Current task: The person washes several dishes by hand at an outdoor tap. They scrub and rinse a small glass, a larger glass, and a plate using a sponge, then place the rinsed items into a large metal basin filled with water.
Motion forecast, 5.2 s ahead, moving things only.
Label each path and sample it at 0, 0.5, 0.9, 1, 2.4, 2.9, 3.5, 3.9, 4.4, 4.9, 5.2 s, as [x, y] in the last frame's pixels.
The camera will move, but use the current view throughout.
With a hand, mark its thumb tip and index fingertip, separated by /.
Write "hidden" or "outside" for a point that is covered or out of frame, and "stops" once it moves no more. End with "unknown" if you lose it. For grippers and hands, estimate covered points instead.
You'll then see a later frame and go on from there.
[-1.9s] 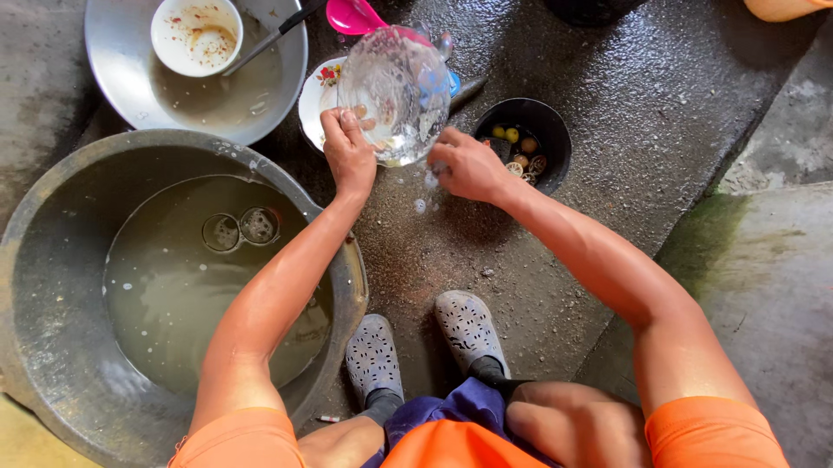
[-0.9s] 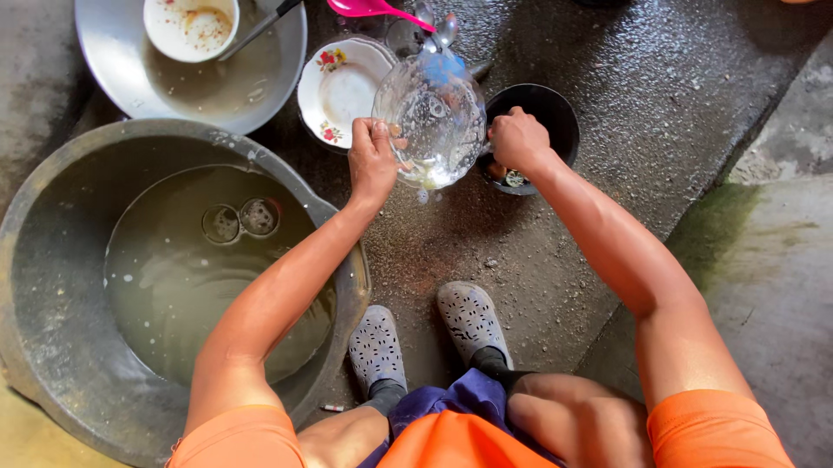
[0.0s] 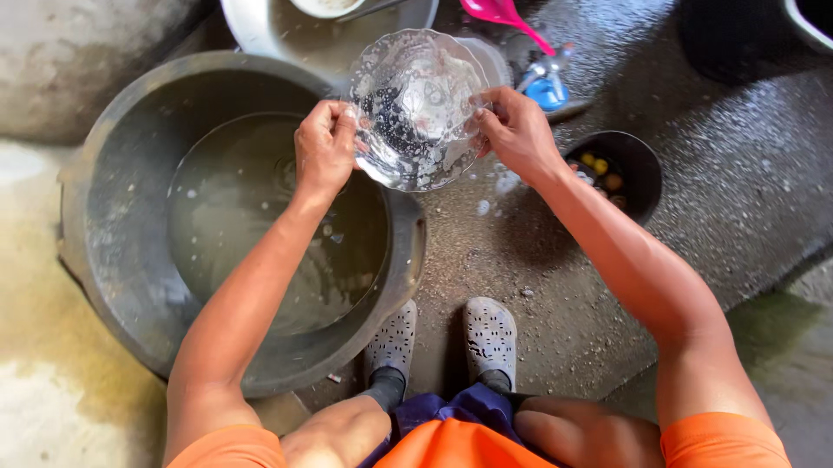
clear glass plate: [416, 110] [316, 167] [300, 206] [291, 223] hidden hidden hidden hidden hidden hidden hidden
white plate with floral rim: [463, 88] [463, 88] [463, 88] [463, 88] [463, 88] [463, 88] [460, 94] [468, 93] [515, 89] [540, 135] [534, 148]
gray soapy scrubber: [581, 177] [581, 177] [581, 177] [581, 177] [581, 177] [581, 177] [581, 177] [581, 177] [581, 177] [559, 193] [558, 192]
left hand: [352, 108]/[357, 114] [291, 199]/[292, 193] [291, 235]/[288, 240] [285, 249]/[279, 268] [317, 141]/[289, 105] [435, 112]/[424, 87] [449, 108]/[414, 76] [446, 106]/[412, 90] [502, 84]/[499, 72] [527, 122]/[531, 115] [521, 137]/[522, 120]
right hand: [479, 111]/[474, 103] [346, 142]/[339, 121] [322, 181]/[325, 171] [311, 197]/[320, 195] [335, 119]/[319, 95] [473, 108]/[472, 91] [507, 106]/[515, 87] [510, 112]/[526, 88] [519, 138]/[530, 118] [574, 198]/[580, 177] [565, 202]/[573, 177]

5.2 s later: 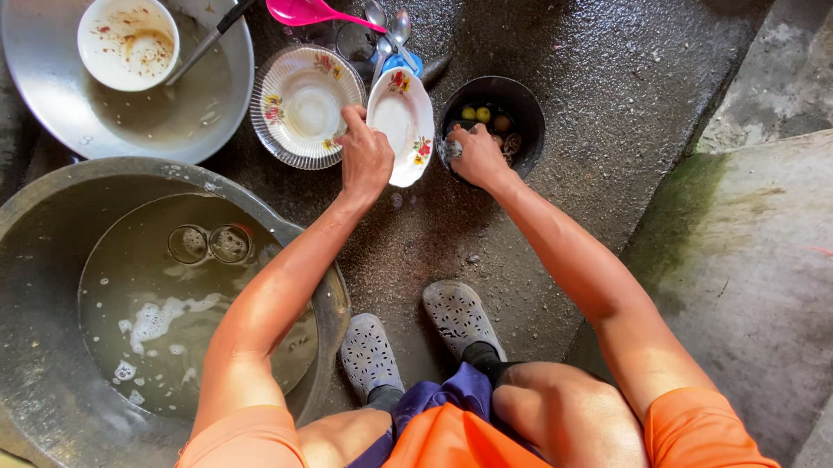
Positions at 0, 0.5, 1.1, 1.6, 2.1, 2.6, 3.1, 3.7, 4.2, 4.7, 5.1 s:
white plate with floral rim: [401, 126] [403, 131] [408, 137] [415, 145] [416, 139] [411, 132] [401, 110] [402, 115] [397, 104] [411, 137] [413, 140]
gray soapy scrubber: [450, 151] [431, 125] [418, 111] [397, 114] [394, 113] [396, 114] [393, 136] [388, 144] [393, 158] [411, 97] [422, 94]
left hand: [374, 127]/[364, 111] [373, 122]/[360, 113] [369, 121]/[367, 121] [372, 118]/[375, 128] [368, 115]/[371, 124] [369, 116]/[372, 117] [359, 113]/[358, 114] [357, 116]/[359, 119] [350, 114]/[350, 114] [369, 117]/[375, 125] [373, 119]/[375, 125]
right hand: [454, 161]/[450, 135] [440, 131]/[441, 116] [416, 140]/[405, 105] [398, 129]/[391, 107] [392, 136]/[386, 112] [405, 132]/[394, 97] [396, 150]/[389, 116] [386, 164]/[372, 132] [396, 177]/[378, 150] [411, 117]/[415, 86] [420, 110]/[417, 80]

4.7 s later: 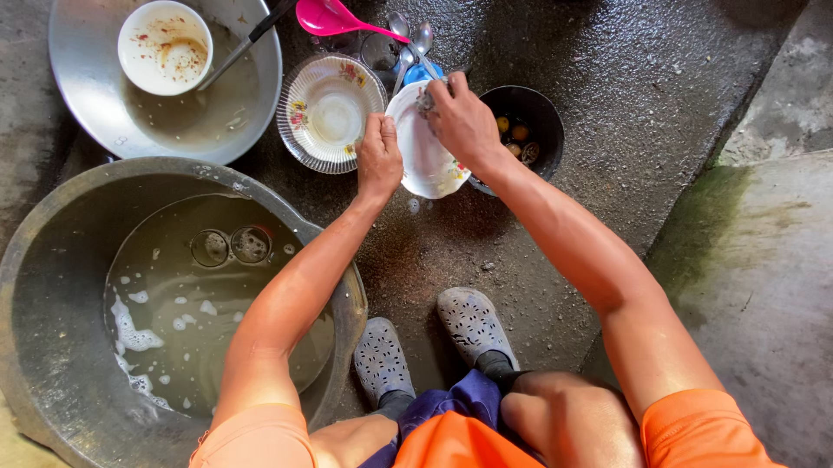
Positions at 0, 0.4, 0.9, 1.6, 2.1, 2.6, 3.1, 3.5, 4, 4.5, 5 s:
white plate with floral rim: [428, 139] [430, 142] [425, 137] [417, 106] [415, 116] [423, 119] [438, 138] [437, 132] [439, 147] [408, 113] [420, 106]
gray soapy scrubber: [428, 100] [439, 97] [450, 112] [413, 155] [426, 158] [423, 145] [422, 99] [413, 136] [424, 112] [449, 138] [454, 118]
left hand: [388, 118]/[393, 127] [392, 120]/[393, 127] [389, 116]/[388, 122] [375, 116]/[379, 104] [377, 120]/[383, 109] [384, 121]/[392, 111] [398, 122]/[414, 125] [387, 121]/[401, 121] [408, 123]/[409, 117] [372, 119]/[367, 105] [374, 117]/[378, 111]
right hand: [430, 119]/[435, 89] [438, 112]/[437, 83] [455, 117]/[454, 97] [411, 175]/[403, 150] [438, 164]/[414, 149] [430, 167]/[413, 135] [418, 116]/[424, 82] [408, 154]/[405, 108] [435, 127]/[426, 110] [449, 145]/[449, 131] [452, 118]/[454, 94]

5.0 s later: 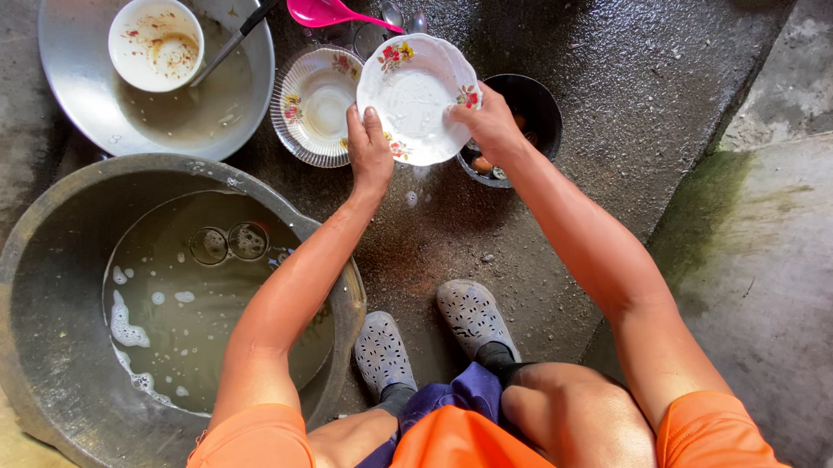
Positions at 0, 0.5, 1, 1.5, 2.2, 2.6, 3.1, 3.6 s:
white plate with floral rim: [416, 100] [431, 127] [413, 138] [413, 138] [419, 137] [423, 140] [407, 117] [414, 135]
gray soapy scrubber: [451, 112] [457, 88] [420, 146] [411, 128] [407, 108] [410, 100] [416, 140] [426, 130]
left hand: [370, 112]/[373, 106] [362, 109]/[405, 129] [372, 115]/[390, 116] [380, 107]/[402, 118] [392, 118]/[404, 131] [397, 121]/[409, 136] [358, 107]/[387, 112] [374, 109]/[385, 139]
right hand: [448, 111]/[451, 87] [459, 108]/[459, 95] [421, 182]/[411, 149] [410, 156]/[404, 144] [417, 132]/[407, 107] [419, 125]/[412, 104] [429, 174]/[412, 166] [443, 142]/[420, 123]

